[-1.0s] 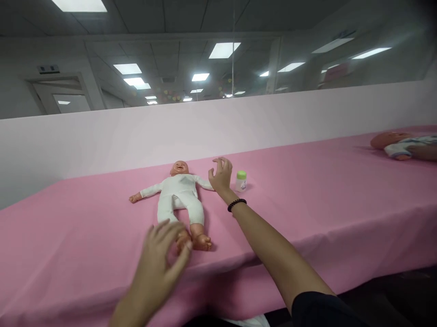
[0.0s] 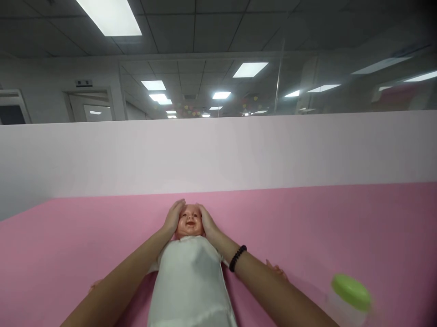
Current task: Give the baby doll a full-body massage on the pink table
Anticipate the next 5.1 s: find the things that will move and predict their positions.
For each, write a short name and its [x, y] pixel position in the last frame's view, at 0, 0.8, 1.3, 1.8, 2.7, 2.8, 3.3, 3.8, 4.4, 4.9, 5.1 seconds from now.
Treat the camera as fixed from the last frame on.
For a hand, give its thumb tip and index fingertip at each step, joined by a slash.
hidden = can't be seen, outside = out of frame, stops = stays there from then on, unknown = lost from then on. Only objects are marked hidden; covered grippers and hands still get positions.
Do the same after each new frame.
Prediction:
baby doll in white outfit: [190, 289] [190, 291] [190, 294] [190, 295] [190, 297] [190, 297] [191, 299] stops
left hand: [183, 203]/[185, 201] [188, 217]/[187, 208] [185, 217]/[187, 209] [185, 216]/[186, 209] [186, 215]/[187, 209] [185, 215]/[187, 209] [185, 239]/[187, 209] [184, 242]/[187, 209] [186, 242]/[187, 209] stops

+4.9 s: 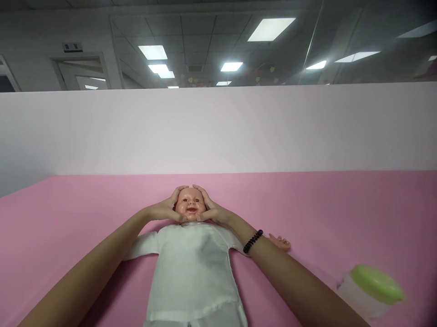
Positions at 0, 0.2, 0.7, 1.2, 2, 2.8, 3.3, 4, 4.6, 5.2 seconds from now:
left hand: [188, 219]/[189, 188] [190, 219]/[189, 188] [190, 219]/[189, 188] [194, 212]/[191, 178] [260, 230]/[299, 258] [246, 229]/[270, 236] [202, 222]/[211, 187] [195, 283]/[191, 235] [191, 280]/[195, 239] [191, 274]/[194, 237]
right hand: [196, 219]/[194, 186] [195, 221]/[194, 186] [195, 221]/[195, 185] [217, 246]/[220, 207] [309, 275]/[300, 228] [279, 275]/[274, 221] [203, 223]/[206, 179] [197, 273]/[196, 234] [203, 275]/[199, 236] [202, 280]/[197, 239]

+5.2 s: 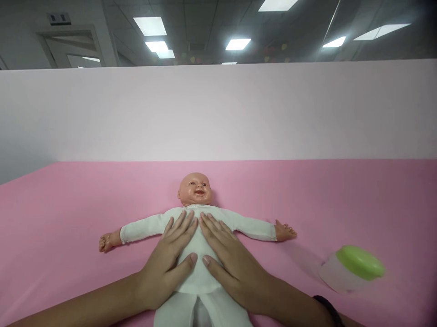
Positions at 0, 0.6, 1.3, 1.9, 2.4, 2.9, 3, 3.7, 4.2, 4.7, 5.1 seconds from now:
left hand: [195, 252]/[198, 220] [193, 256]/[200, 224] [192, 256]/[200, 224] [191, 259]/[204, 228] [190, 256]/[201, 228] [190, 251]/[191, 217] [193, 254]/[197, 219] [129, 223]/[127, 219] [148, 203]/[152, 199] [166, 225]/[175, 209] [148, 206]/[152, 201]
right hand: [205, 258]/[200, 221] [204, 256]/[196, 224] [206, 256]/[197, 224] [208, 254]/[193, 229] [211, 252]/[195, 235] [205, 252]/[206, 215] [204, 253]/[202, 216] [266, 221]/[264, 211] [251, 207]/[252, 192] [239, 237]/[229, 219] [259, 209]/[261, 202]

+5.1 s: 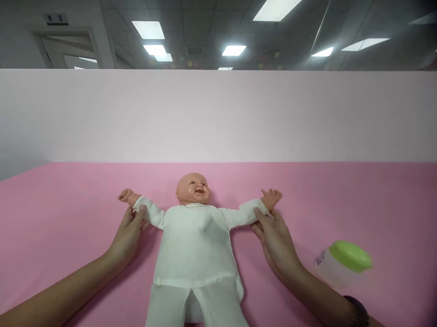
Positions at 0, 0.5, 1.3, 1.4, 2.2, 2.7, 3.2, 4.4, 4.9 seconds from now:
left hand: [146, 207]/[149, 202] [154, 214]/[156, 200] [157, 216]/[160, 202] [149, 207]/[153, 201] [148, 209]/[151, 204] [165, 240]/[174, 226] [146, 210]/[151, 207] [135, 205]/[137, 204] [134, 205]/[136, 204]
right hand: [255, 208]/[256, 202] [246, 217]/[246, 202] [242, 224]/[238, 207] [251, 213]/[252, 202] [251, 213]/[253, 205] [236, 244]/[224, 231] [252, 212]/[252, 210] [264, 212]/[265, 210] [266, 213]/[267, 210]

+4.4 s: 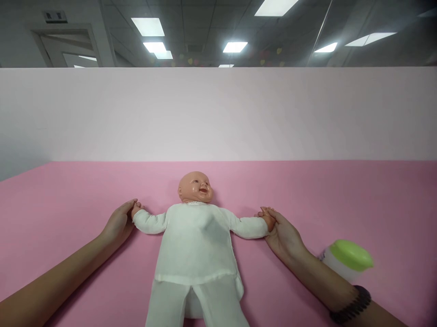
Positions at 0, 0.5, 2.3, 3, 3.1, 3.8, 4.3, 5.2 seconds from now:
left hand: [137, 203]/[139, 202] [135, 204]/[137, 202] [136, 204]/[137, 202] [170, 199]/[163, 195] [172, 198]/[165, 197] [138, 257]/[136, 240] [168, 191]/[163, 191] [153, 203]/[158, 197]
right hand: [265, 211]/[266, 209] [267, 211]/[268, 209] [265, 210]/[267, 209] [221, 192]/[224, 195] [221, 193]/[221, 197] [263, 257]/[266, 249] [224, 191]/[227, 196] [245, 197]/[241, 195]

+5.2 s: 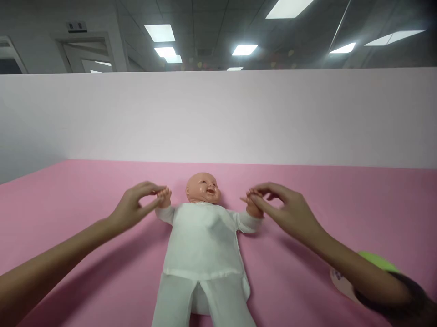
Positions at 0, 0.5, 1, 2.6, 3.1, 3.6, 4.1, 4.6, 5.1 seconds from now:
baby doll in white outfit: [202, 251] [201, 250] [202, 250] [201, 228] [201, 230] [206, 278] [205, 272] [208, 271] [207, 281]
left hand: [162, 201]/[166, 196] [169, 186]/[169, 187] [142, 266]/[159, 271] [126, 218]/[123, 210] outside unknown
right hand: [252, 199]/[248, 197] [236, 188]/[237, 187] unknown

